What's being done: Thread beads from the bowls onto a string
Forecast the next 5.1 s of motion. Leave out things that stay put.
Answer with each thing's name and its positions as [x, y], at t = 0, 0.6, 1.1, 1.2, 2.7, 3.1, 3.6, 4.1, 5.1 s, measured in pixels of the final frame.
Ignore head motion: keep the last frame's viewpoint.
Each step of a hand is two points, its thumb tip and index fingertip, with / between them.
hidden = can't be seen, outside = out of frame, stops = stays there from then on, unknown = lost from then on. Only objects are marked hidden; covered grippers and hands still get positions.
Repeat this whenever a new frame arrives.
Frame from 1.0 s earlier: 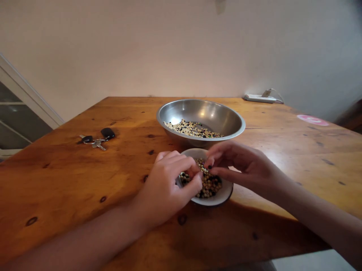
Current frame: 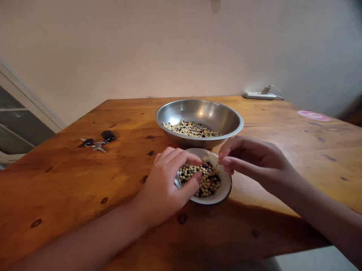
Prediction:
small white bowl of beads: [203, 177] [203, 177] [188, 173] [179, 168] [194, 185] stops
thin beading string: [217, 166] [219, 155] [226, 148] [227, 146] [205, 165] [203, 162] [203, 161] [199, 177] [198, 176]
left hand: [198, 172]/[200, 167] [186, 159]/[187, 160] [179, 157]/[181, 155] [173, 154]/[176, 151] [191, 161]/[192, 153] [192, 167]/[192, 169] [194, 168]/[192, 170] [197, 175]/[196, 177] [194, 176]/[193, 179]
right hand: [222, 162]/[224, 163] [231, 144]/[233, 147] [236, 139]/[236, 142] [237, 138]/[238, 142] [218, 166]/[218, 169] [218, 155]/[218, 158] [217, 156]/[217, 158] [206, 180]/[203, 180] [206, 158]/[203, 159]

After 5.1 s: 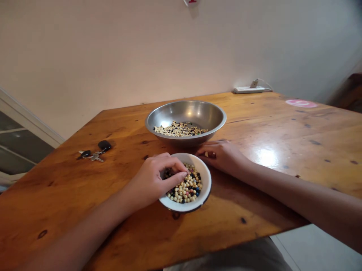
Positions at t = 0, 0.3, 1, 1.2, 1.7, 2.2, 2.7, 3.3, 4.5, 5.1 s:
small cream bead: hidden hidden [195, 165] [194, 165] [194, 165] [190, 170] [193, 169] hidden hidden hidden
left hand: [185, 175]/[184, 177] [186, 174]/[185, 177] [186, 172]/[187, 175] [186, 172]/[185, 176] [185, 173]/[186, 175] [186, 173]/[186, 176] [186, 174]/[187, 172] [181, 169]/[181, 172] [179, 169]/[180, 171] [183, 172]/[178, 170]
right hand: [198, 156]/[196, 157] [200, 156]/[199, 155] [197, 168]/[190, 158] [196, 167]/[190, 159] [196, 167]/[191, 162] [195, 170]/[193, 167] [197, 167]/[197, 168] [205, 151]/[205, 155] [198, 167]/[193, 164] [200, 164]/[202, 157]

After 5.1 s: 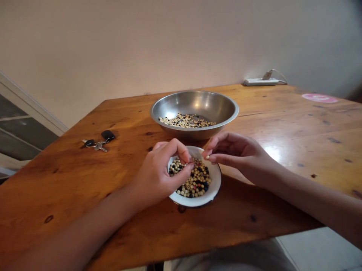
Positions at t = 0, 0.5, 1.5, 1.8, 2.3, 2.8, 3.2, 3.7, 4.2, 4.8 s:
thin beading string: [196, 161] [198, 162] [197, 162] [193, 160] [184, 150] [189, 159] stops
left hand: [190, 165]/[186, 163] [192, 165]/[185, 165] [190, 164]/[183, 167] [188, 161]/[182, 165] [185, 150]/[175, 151] [188, 156]/[180, 158] [189, 159]/[182, 160] [191, 160]/[184, 159] [191, 161]/[185, 159] [189, 163]/[185, 160]
right hand: [210, 158]/[212, 150] [209, 162]/[211, 153] [207, 161]/[206, 159] [212, 169]/[198, 175] [209, 155]/[190, 150] [212, 115]/[205, 103] [171, 120]/[175, 119] [175, 113]/[183, 113] [183, 98]/[185, 123] [191, 112]/[186, 116]

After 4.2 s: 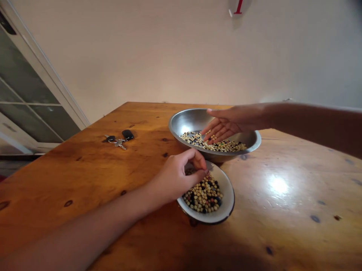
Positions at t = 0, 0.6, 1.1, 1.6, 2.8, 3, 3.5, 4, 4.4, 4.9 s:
handful of cream and dark beads: hidden [214, 135] [250, 183] [231, 184] [226, 185] [226, 183] [226, 182] [225, 182] [225, 181] [223, 179]
left hand: [209, 173]/[203, 170] [206, 176]/[204, 172] [206, 176]/[205, 175] [205, 175]/[205, 169] [206, 180]/[210, 182] [206, 181]/[209, 186] [210, 181]/[211, 184] [217, 183]/[214, 185] [219, 180]/[214, 184] [220, 179]/[216, 185]
right hand: [206, 113]/[203, 135] [213, 128]/[207, 130] [246, 166]/[234, 170] [231, 164]/[215, 172] [230, 164]/[215, 172] [229, 165]/[210, 169] [229, 163]/[210, 168] [227, 163]/[207, 168] [226, 162]/[207, 167] [225, 160]/[207, 169]

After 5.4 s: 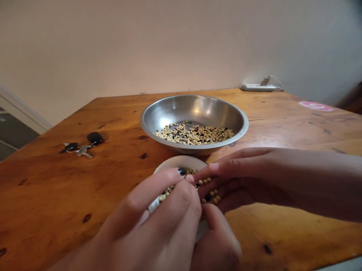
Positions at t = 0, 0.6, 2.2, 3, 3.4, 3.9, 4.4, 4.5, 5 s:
handful of cream and dark beads: [210, 192] [210, 195] [215, 198] stops
left hand: [207, 219]/[203, 209] [210, 216]/[206, 213] [182, 221]/[209, 217] [180, 232]/[188, 226] [185, 240]/[187, 231] [187, 236]/[197, 223] [198, 224]/[206, 223] [203, 218]/[205, 215] [186, 186]/[194, 198]
right hand: [204, 168]/[184, 183] [204, 164]/[183, 188] [216, 152]/[185, 184] [216, 148]/[185, 181] [218, 149]/[185, 180] [214, 153]/[182, 182] [206, 147]/[179, 187] [207, 147]/[181, 186] [215, 146]/[189, 181]

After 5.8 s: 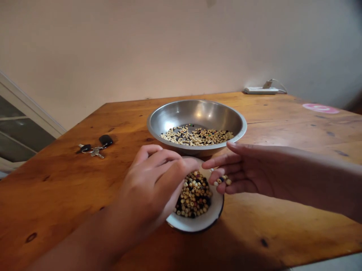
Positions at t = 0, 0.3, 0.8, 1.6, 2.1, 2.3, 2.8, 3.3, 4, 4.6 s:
thin beading string: [204, 165] [213, 167] [210, 164] [209, 165] hidden hidden hidden hidden [203, 173] [190, 162]
handful of cream and dark beads: [222, 180] [219, 176] [217, 173] [216, 172] [214, 174] [214, 174] [214, 174] [217, 177] [218, 166] [269, 180]
left hand: [181, 169]/[199, 169] [181, 169]/[203, 169] [187, 174]/[200, 170] [189, 178]/[201, 173] [191, 188]/[205, 185] [190, 188]/[206, 189] [191, 186]/[204, 188] [193, 184]/[206, 183] [188, 177]/[197, 178] [180, 166]/[186, 166]
right hand: [224, 147]/[206, 164] [220, 145]/[205, 161] [220, 143]/[204, 159] [218, 143]/[203, 158] [217, 144]/[203, 159] [216, 145]/[202, 160] [216, 146]/[202, 161] [221, 147]/[206, 160] [221, 148]/[207, 155] [243, 164]/[258, 165]

